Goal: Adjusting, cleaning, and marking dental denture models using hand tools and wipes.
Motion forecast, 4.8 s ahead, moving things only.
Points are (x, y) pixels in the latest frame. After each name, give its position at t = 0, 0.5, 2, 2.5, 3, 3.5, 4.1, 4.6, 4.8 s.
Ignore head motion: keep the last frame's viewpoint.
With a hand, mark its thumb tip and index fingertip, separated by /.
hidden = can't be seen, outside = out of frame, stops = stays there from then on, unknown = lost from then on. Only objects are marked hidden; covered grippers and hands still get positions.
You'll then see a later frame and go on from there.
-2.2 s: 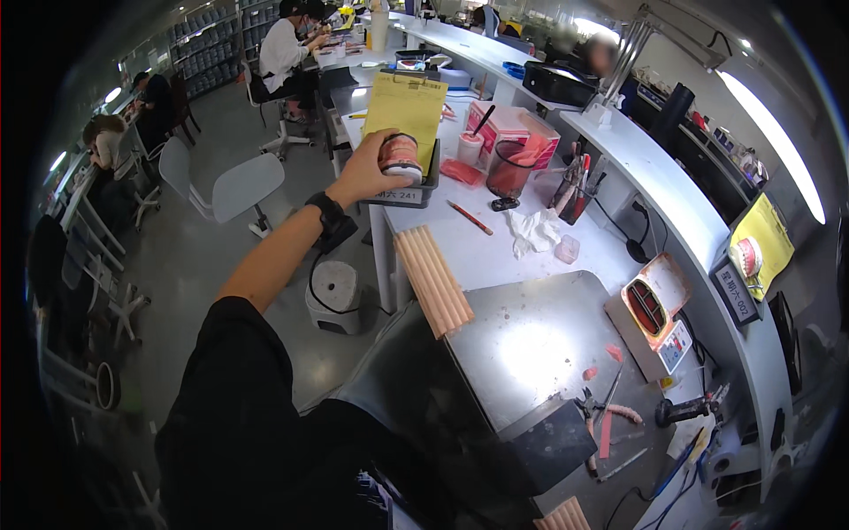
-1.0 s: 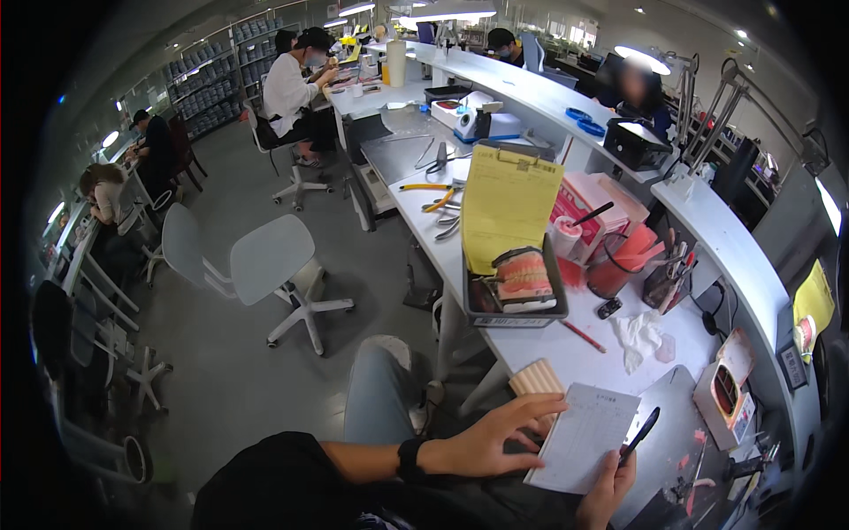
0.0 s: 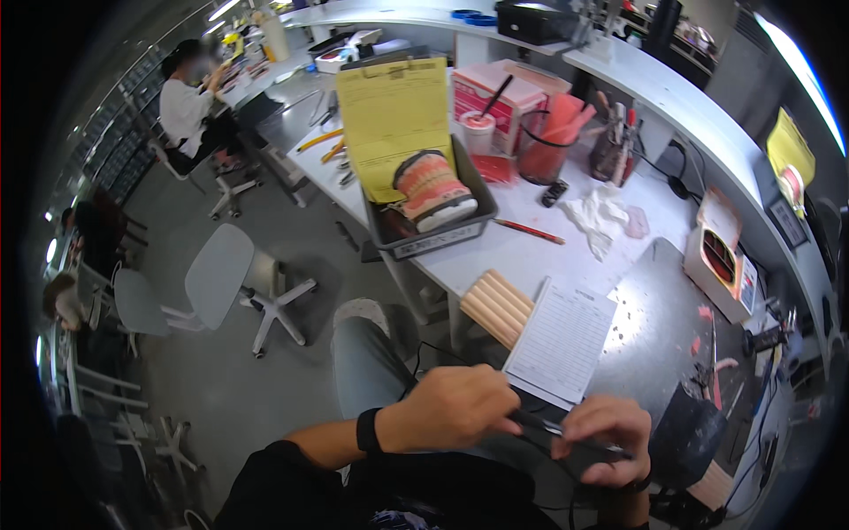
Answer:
white paper form pad: (561, 341) (561, 341) (535, 388) (534, 365) (537, 362) (536, 365) (539, 367) stops
black pen: (564, 433) (626, 388) (599, 361) (583, 364) (590, 374) (590, 375) stops
black pen cap: (521, 417) hidden hidden (498, 388) (509, 392) (507, 391) (497, 389) (495, 388) (502, 389)
left hand: (517, 431)/(504, 407) (497, 381)/(490, 362) (526, 375)/(518, 374) (516, 370)/(502, 376) (526, 380)/(507, 380) (526, 379)/(505, 378) (519, 372)/(506, 376) stops
right hand: (573, 468)/(561, 431) (614, 382)/(613, 354) (560, 342)/(567, 350) (540, 340)/(553, 348) (553, 349)/(565, 361) (555, 347)/(570, 360) (552, 345)/(565, 356) (557, 344)/(568, 359) (561, 345)/(572, 359)

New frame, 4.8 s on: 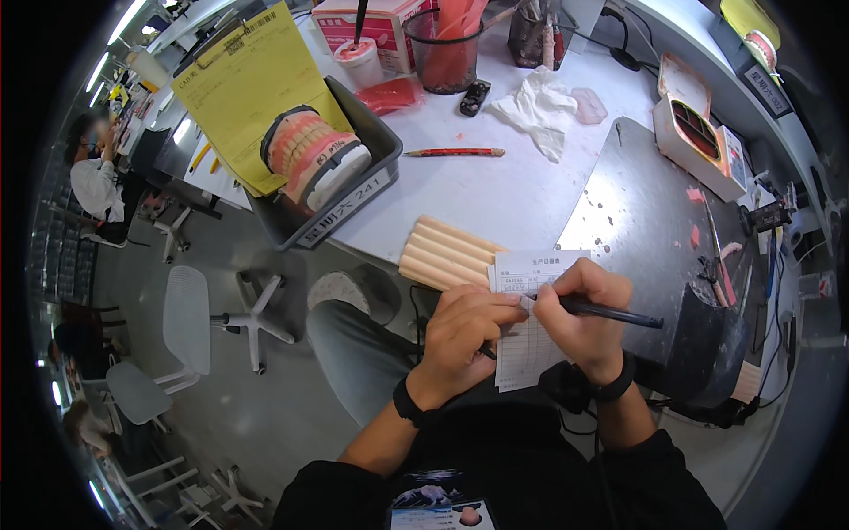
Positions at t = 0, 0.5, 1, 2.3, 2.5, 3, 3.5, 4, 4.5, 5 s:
white paper form pad: (527, 325) (532, 326) (531, 327) (537, 330) (537, 330) (536, 329) (536, 329) (542, 335) stops
black pen: (596, 310) (599, 321) (598, 323) (617, 321) (615, 321) (623, 323) (631, 323) (617, 348) (614, 359) (591, 308)
black pen cap: (488, 352) (495, 360) (500, 356) (502, 350) (502, 350) (499, 350) (499, 352) (512, 336) (521, 329) (527, 317)
left hand: (507, 323)/(488, 343) (507, 335)/(493, 345) (510, 331)/(499, 338) (514, 332)/(496, 338) (509, 331)/(500, 338) (518, 334)/(494, 339) (519, 335)/(493, 340) (524, 333)/(502, 332) (514, 326)/(514, 322) (512, 324)/(520, 317)
right hand: (543, 284)/(560, 297) (549, 294)/(564, 305) (544, 297)/(564, 307) (569, 293)/(585, 307) (564, 294)/(582, 309) (575, 296)/(589, 310) (588, 293)/(599, 309) (567, 324)/(584, 326) (588, 329)/(575, 295) (572, 313)/(576, 314)

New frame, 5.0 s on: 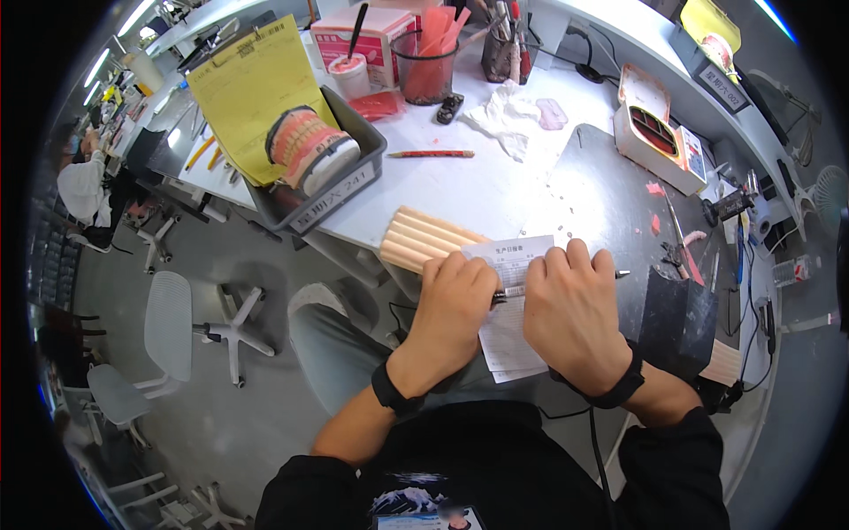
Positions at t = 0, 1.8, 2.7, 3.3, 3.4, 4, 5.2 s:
pink denture model on plaster base: (310, 150) (310, 150) (310, 150) (310, 150) (310, 150) (291, 143) (336, 137)
white paper form pad: (512, 313) (753, 348) hidden hidden hidden hidden hidden
black pen: (557, 285) (758, 355) hidden hidden hidden hidden hidden
yellow work order sheet: (252, 90) (252, 90) (267, 81) (277, 56) (275, 60) (251, 70) (291, 56)
left hand: (485, 305)/(492, 295) (143, 156)/(157, 135) (246, 114)/(241, 117) (271, 82)/(267, 82) (275, 83)/(269, 82) (269, 116)/(248, 101) (279, 93)/(282, 90)
right hand: (540, 290)/(543, 291) (754, 362)/(759, 355) (768, 389)/(755, 387) (399, 202)/(387, 153) (389, 195)/(381, 154) (350, 173)/(337, 105) (373, 179)/(332, 103)

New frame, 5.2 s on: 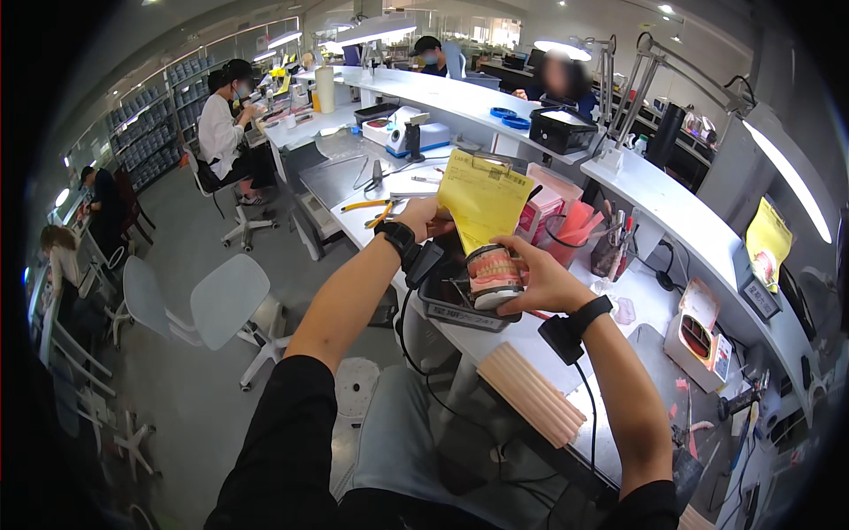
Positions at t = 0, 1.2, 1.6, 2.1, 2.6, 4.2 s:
yellow work order sheet: (484, 199) (517, 199) (516, 194) (516, 195) (504, 193) (730, 342)
small black stamp: (565, 284) (565, 284) (565, 284) (543, 278) (540, 254) hidden
left hand: (446, 207)/(447, 205) (476, 208)/(469, 202) (468, 185)/(451, 179) (493, 193)/(502, 186) (493, 218)/(505, 193) (379, 245)/(396, 255)
right hand: (500, 314)/(493, 246) (493, 317)/(479, 246) (567, 265)/(555, 257) (555, 290)/(552, 285) (545, 255)/(546, 242) (711, 426)/(710, 414)

